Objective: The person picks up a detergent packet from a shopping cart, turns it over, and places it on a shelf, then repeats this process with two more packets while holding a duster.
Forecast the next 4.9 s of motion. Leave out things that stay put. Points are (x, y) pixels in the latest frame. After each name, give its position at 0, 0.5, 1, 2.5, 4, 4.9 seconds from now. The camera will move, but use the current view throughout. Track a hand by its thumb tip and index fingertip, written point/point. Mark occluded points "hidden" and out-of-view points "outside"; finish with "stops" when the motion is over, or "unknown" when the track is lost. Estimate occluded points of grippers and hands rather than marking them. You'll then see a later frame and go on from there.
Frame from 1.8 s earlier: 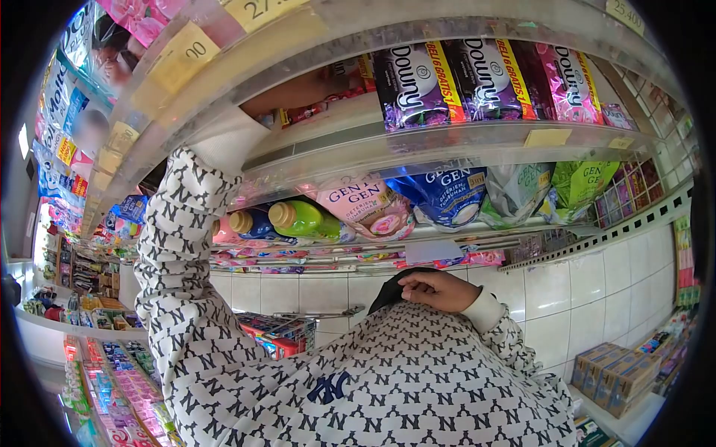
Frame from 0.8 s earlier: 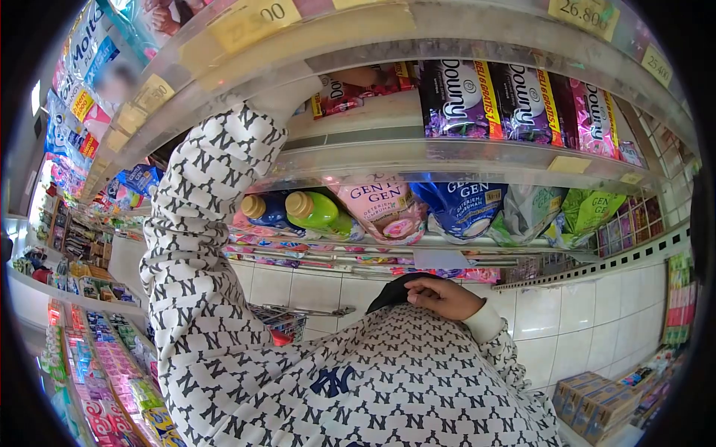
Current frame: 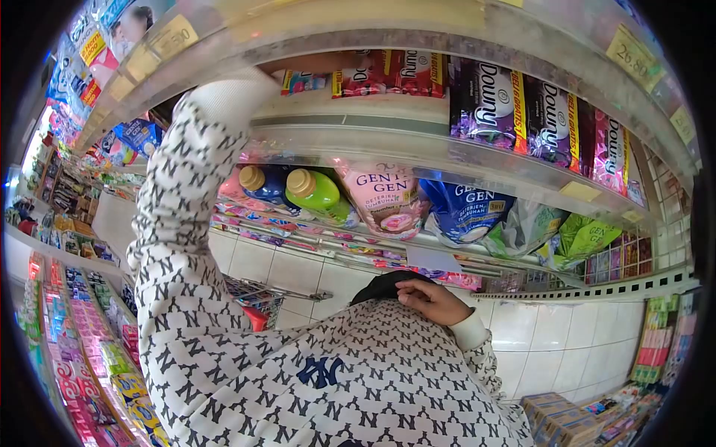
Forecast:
red Downy detergent packet: hidden hidden hidden hidden (192, 344) (212, 322)
green and brown feather duster: hidden hidden hidden hidden (201, 310) (270, 266)
left hand: (375, 80)/(390, 38) (362, 82)/(370, 40) (342, 69)/(356, 39) (351, 86)/(367, 65) (205, 349)/(208, 345) (209, 321)/(208, 318)
right hand: (403, 301)/(398, 287) (395, 304)/(389, 289) (393, 309)/(388, 294) (354, 319)/(352, 305) (225, 329)/(234, 326) (293, 305)/(299, 306)

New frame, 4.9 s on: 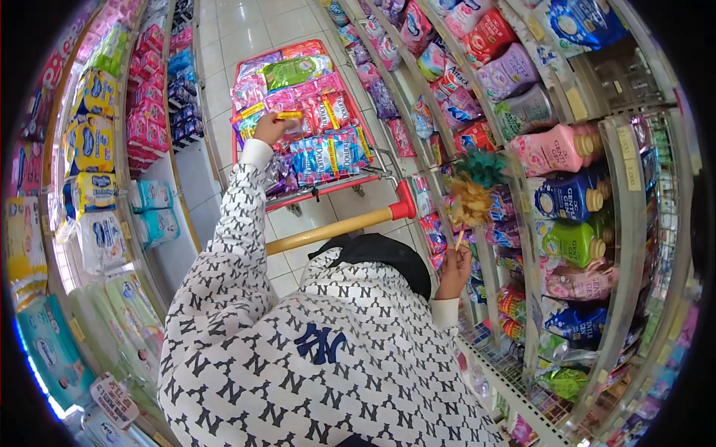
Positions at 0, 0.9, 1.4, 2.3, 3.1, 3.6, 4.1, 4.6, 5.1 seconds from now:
red Downy detergent packet: (290, 125) (384, 189) (409, 202) hidden (425, 211) (421, 244) (420, 229) (404, 248) (416, 274)
green and brown feather duster: (473, 194) (453, 179) (505, 199) (467, 206) (414, 253) (478, 222) (393, 271) (436, 248) (374, 187)
left hand: (294, 123)/(289, 115) (313, 164)/(378, 157) (353, 165)/(413, 174) (393, 199)/(422, 218) (357, 191)/(413, 211) (389, 198)/(435, 218) (387, 204)/(421, 213) (378, 191)/(433, 201) (392, 278)/(422, 253)
right hand: (453, 245)/(453, 250) (463, 223)/(460, 217) (484, 241)/(480, 240) (438, 239)/(442, 236) (446, 270)/(447, 263) (447, 254)/(451, 246) (417, 283)/(419, 276) (452, 272)/(454, 265) (398, 232)/(401, 212)

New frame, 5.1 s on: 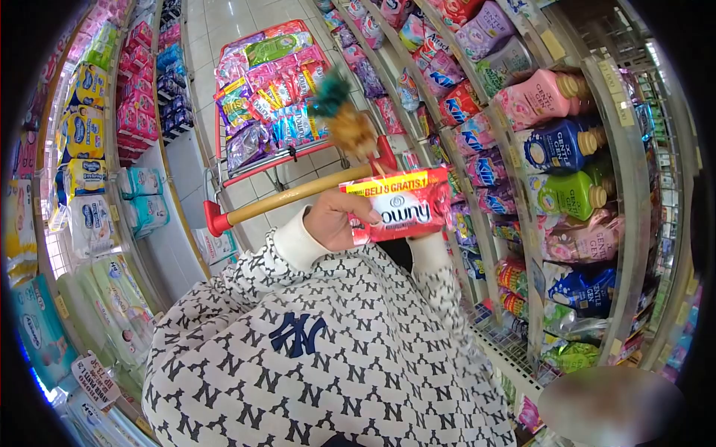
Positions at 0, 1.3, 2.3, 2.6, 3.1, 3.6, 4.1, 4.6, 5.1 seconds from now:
red Downy detergent packet: (396, 206) (497, 217) (654, 232) (651, 249) (646, 252) (646, 248) (637, 220) (647, 229) (648, 239)
green and brown feather duster: (347, 121) (280, 103) stops
left hand: (370, 214)/(404, 188) (511, 211)/(526, 185) (663, 236)/(664, 226) (665, 257)/(669, 249) (647, 266)/(653, 251) (657, 257)/(663, 243) (648, 226)/(659, 213) (649, 243)/(657, 238) (647, 250)/(655, 249)
right hand: (382, 185)/(385, 165) (489, 247)/(497, 229) (511, 274)/(502, 263) (525, 275)/(514, 260) (529, 288)/(517, 274) (529, 290)/(517, 277) (526, 287)/(516, 274) (529, 287)/(517, 274) (524, 283)/(515, 270)

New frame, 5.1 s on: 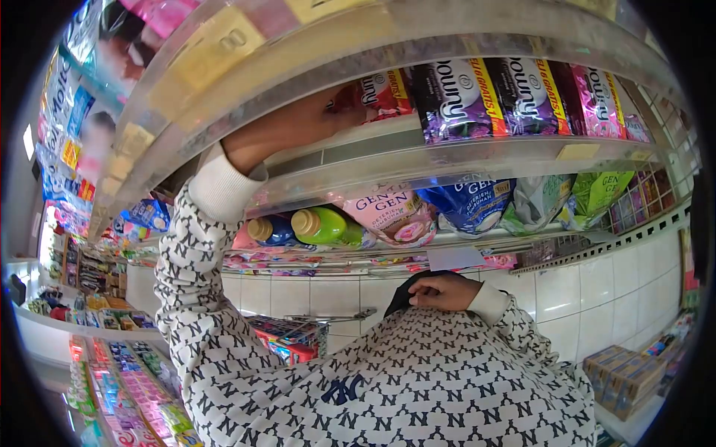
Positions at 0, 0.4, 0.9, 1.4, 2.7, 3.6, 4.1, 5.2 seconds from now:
red Downy detergent packet: (364, 97) (331, 100) (331, 100) hidden hidden hidden hidden hidden
red Downy detergent packet: hidden hidden hidden hidden (251, 349) (266, 354) (261, 351) (284, 340)
green and brown feather duster: (261, 372) (261, 372) (261, 372) (261, 372) (314, 308) (277, 319) (284, 356) (285, 350)
left hand: (368, 113)/(375, 77) (338, 135)/(339, 81) (263, 330)/(264, 326) (271, 390)/(272, 387) (248, 356)/(250, 355) (244, 365)/(259, 343) (243, 367)/(258, 343) (271, 348)/(276, 336)
right hand: (413, 305)/(413, 295) (404, 313)/(402, 301) (344, 331)/(337, 321) (275, 376)/(275, 368) (347, 339)/(351, 342) (322, 346)/(324, 341) (319, 367)/(321, 360) (323, 359)/(326, 353)

